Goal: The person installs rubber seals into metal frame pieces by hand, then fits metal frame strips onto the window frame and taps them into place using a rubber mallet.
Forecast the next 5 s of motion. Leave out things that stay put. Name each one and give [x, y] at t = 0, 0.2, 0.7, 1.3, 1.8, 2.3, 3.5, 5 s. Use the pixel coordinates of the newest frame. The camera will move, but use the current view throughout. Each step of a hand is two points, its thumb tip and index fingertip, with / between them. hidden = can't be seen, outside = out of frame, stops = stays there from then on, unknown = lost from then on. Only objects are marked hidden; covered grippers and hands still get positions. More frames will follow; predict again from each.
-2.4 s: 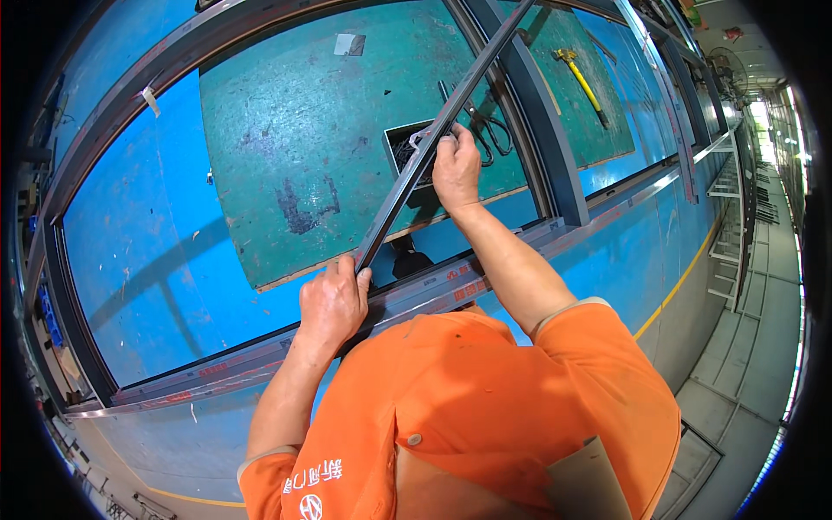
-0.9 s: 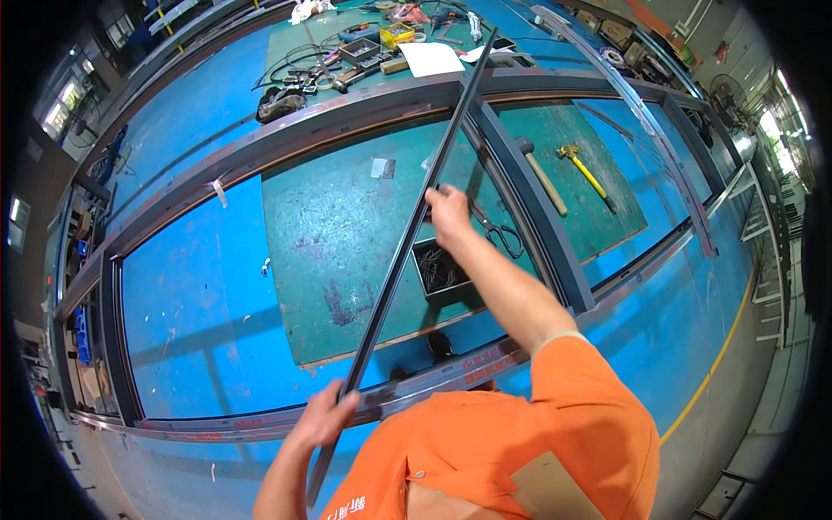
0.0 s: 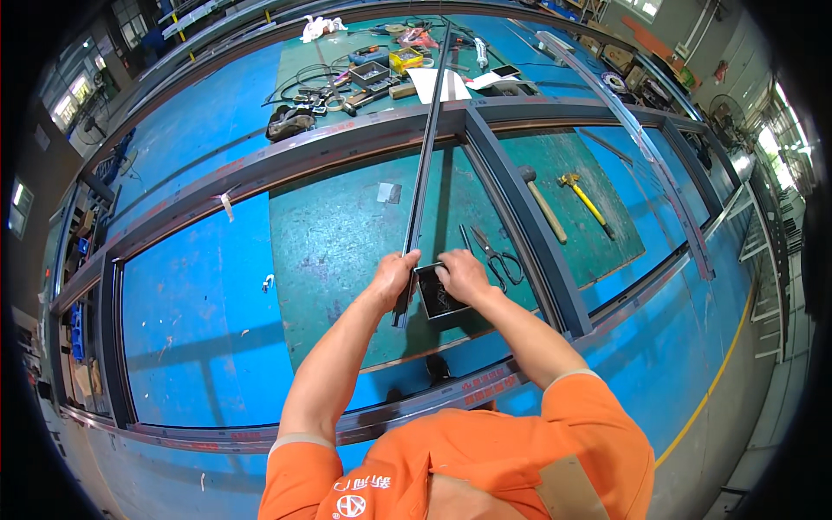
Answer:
long dark metal strip: [426, 156] [424, 156] [419, 171] [423, 216] [427, 202] [413, 192] [205, 408] [72, 351]
rubber mallet with wooden handle: [541, 199] [541, 199] [541, 199] [541, 199] [541, 199] [536, 182] [175, 235] [89, 337]
small black rubber seal: hidden hidden [447, 265] [430, 256] hidden hidden hidden hidden
left hand: [414, 257]/[413, 269] [420, 264]/[419, 272] [397, 289]/[411, 306] [404, 290]/[422, 310] [402, 291]/[417, 315] [385, 333]/[388, 348] [236, 519]/[229, 519] [61, 360]/[65, 356]
right hand: [437, 263]/[438, 255] [448, 283]/[452, 277] [444, 272]/[442, 269] [424, 257]/[431, 266] [423, 236]/[427, 250] [536, 182]/[542, 186] [244, 136]/[237, 143] [113, 306]/[118, 305]

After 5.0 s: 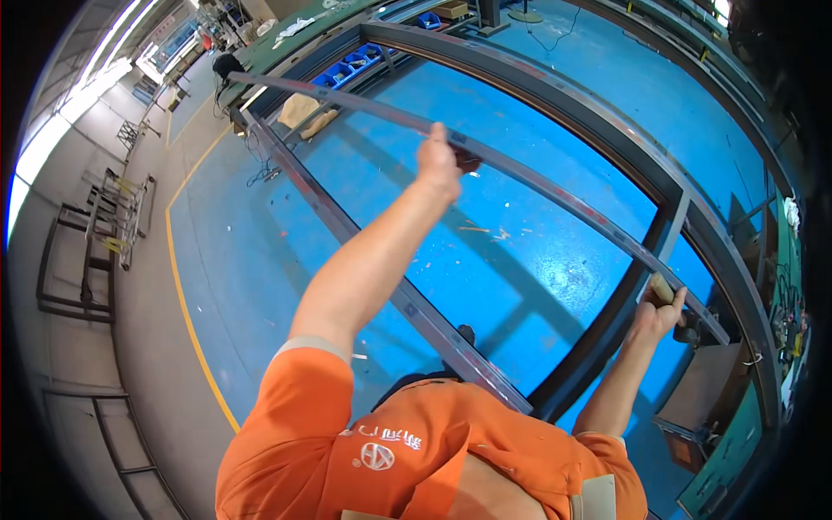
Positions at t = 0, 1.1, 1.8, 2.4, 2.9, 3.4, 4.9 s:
long dark metal strip: [487, 153] [515, 117] [543, 213] [476, 278] [475, 274] [483, 276] [492, 286]
rubber mallet with wooden handle: [670, 302] [590, 200] [643, 304] [611, 365] [567, 407] [569, 412] [566, 419]
left hand: [436, 125]/[457, 136] [476, 87]/[483, 93] [404, 122]/[412, 123] [361, 232]/[365, 240] [396, 250]/[409, 231] [388, 245]/[404, 227] [385, 250]/[387, 238]
right hand: [682, 290]/[674, 284] [607, 200]/[608, 207] [635, 286]/[632, 289] [601, 348]/[599, 352] [538, 431]/[546, 441] [553, 438]/[563, 443] [650, 355]/[654, 358]

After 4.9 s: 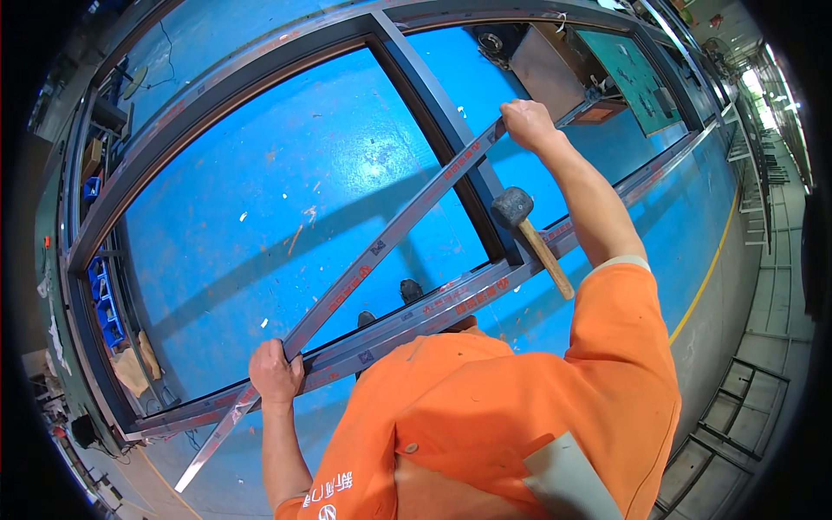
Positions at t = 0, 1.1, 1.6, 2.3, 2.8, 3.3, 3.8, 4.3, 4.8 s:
long dark metal strip: [364, 264] [334, 132] [338, 128] [348, 167] [345, 167] [357, 158] [351, 148] [315, 144] [228, 239]
left hand: [292, 358]/[280, 353] [286, 320]/[270, 315] [321, 384]/[321, 384] [336, 258]/[355, 278] [338, 260]/[359, 276] [346, 261]/[365, 276] [337, 288]/[350, 308] [292, 433]/[286, 430] [180, 347]/[173, 339]
right hand: [505, 122]/[510, 119] [321, 149]/[331, 140] [336, 116]/[336, 112] [356, 311]/[365, 307] [357, 310]/[369, 307] [367, 312]/[375, 307] [387, 201]/[399, 198] [341, 87]/[324, 99] [349, 95]/[331, 103]

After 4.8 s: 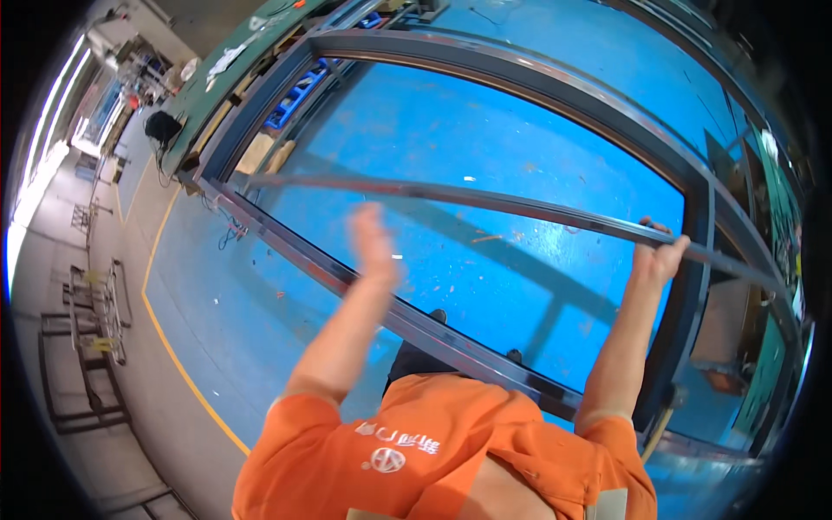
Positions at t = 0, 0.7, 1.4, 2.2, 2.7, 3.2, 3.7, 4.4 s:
long dark metal strip: [520, 205] [529, 139] [558, 142] [552, 108] [555, 116] [550, 111] [539, 108] [530, 101]
rubber mallet with wooden handle: [663, 419] [663, 419] [663, 419] [663, 419] [665, 421] [668, 424] [615, 170] [558, 131]
left hand: [405, 213]/[400, 198] [455, 82]/[466, 89] [466, 82]/[471, 84] [460, 72]/[469, 77] [460, 72]/[471, 76] [467, 74]/[477, 80] [468, 73]/[481, 79] [471, 73]/[485, 78]
right hand: [687, 244]/[675, 234] [663, 218]/[651, 208] [634, 176]/[630, 179] [636, 149]/[632, 150] [696, 357]/[713, 357] [656, 439]/[664, 439] [628, 177]/[637, 172] [570, 137]/[584, 137]

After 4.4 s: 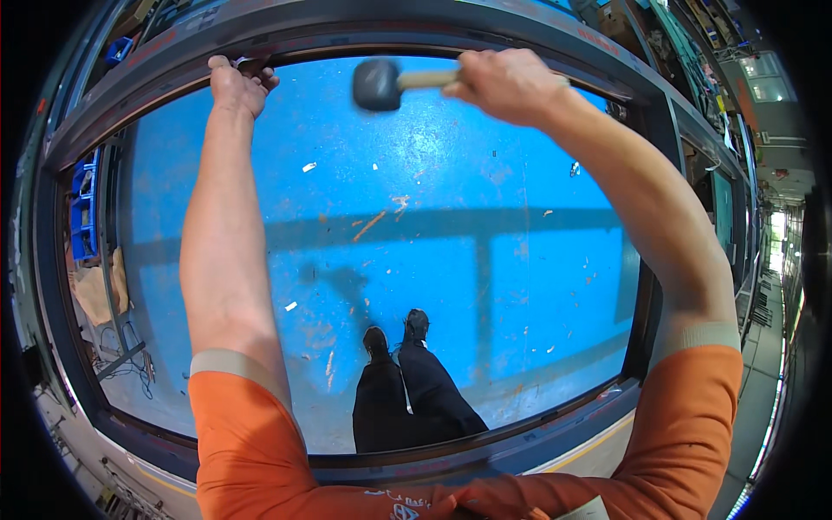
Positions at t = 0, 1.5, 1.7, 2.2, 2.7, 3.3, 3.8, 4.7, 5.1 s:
rubber mallet with wooden handle: [422, 81] [489, 357] [510, 365] [525, 418] [597, 450] [627, 411] [575, 446] [668, 388] [694, 365]
left hand: [223, 59]/[250, 50] [327, 227]/[319, 211] [411, 375]/[402, 350] [420, 442]/[405, 419] [548, 446]/[558, 430] [671, 386]/[680, 377] [710, 351]/[715, 346] [779, 324]/[785, 320] [785, 312]/[792, 308]
right hand: [452, 85]/[475, 73] [507, 375]/[522, 368] [531, 387]/[545, 381] [544, 426]/[558, 422] [592, 457]/[597, 448] [617, 423]/[613, 422] [571, 446]/[565, 446] [664, 388]/[661, 393] [692, 370]/[689, 370]

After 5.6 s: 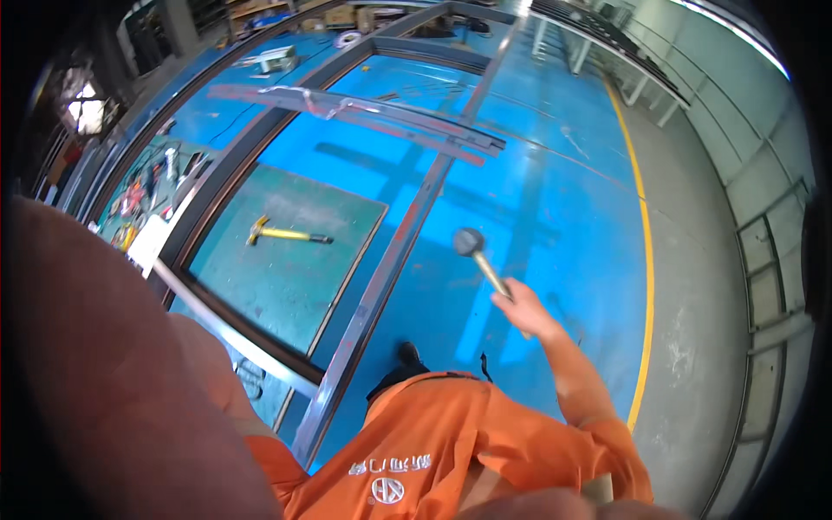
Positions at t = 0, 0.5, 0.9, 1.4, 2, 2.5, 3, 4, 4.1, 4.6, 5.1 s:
rubber mallet with wooden handle: [486, 269] [355, 226] [324, 226] stops
bundle of metal strips: [358, 112] [358, 112] [358, 112] [340, 124] [298, 158] [183, 271] [145, 347] [155, 397] stops
long dark metal strip: hidden hidden hidden hidden hidden hidden hidden [195, 299] [209, 335] [229, 442] [212, 425]
left hand: [216, 226]/[175, 102] [240, 168]/[200, 110] [317, 134]/[273, 92] [411, 182]/[401, 188] [368, 187]/[369, 194] [229, 289]/[236, 295] [165, 376]/[176, 376] [140, 368]/[106, 343] [143, 398]/[118, 374] [255, 492]/[249, 500] [245, 486]/[243, 496]
right hand: [495, 299]/[500, 295] [377, 248]/[379, 244] [343, 233]/[336, 224] [416, 145]/[411, 146] [356, 181]/[352, 181] [218, 283]/[222, 282] [161, 360]/[174, 359] [270, 282]/[259, 281] [295, 281]/[277, 280] [268, 404]/[267, 398] [242, 410]/[250, 405]

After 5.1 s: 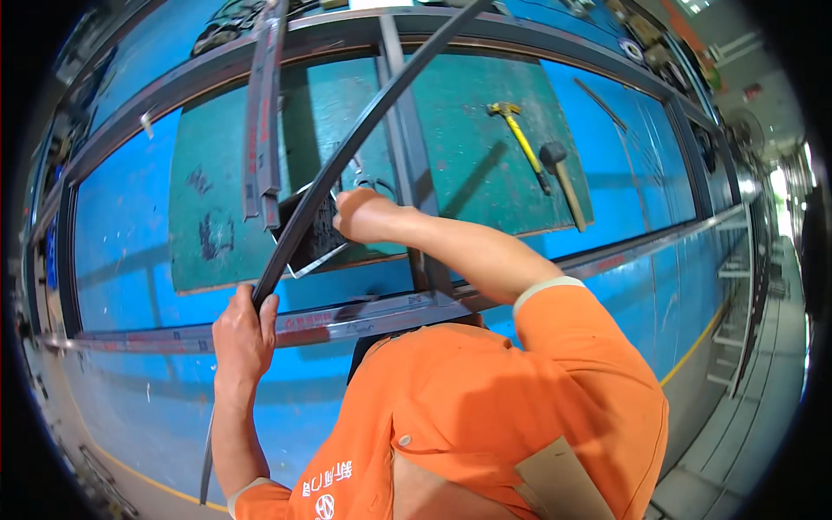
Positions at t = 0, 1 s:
small square box of rubber seals: [312, 231] [507, 201]
long dark metal strip: [309, 208] [399, 207]
left hand: [275, 300]/[257, 306] [360, 257]/[336, 266]
right hand: [345, 218]/[353, 220] [511, 187]/[514, 189]

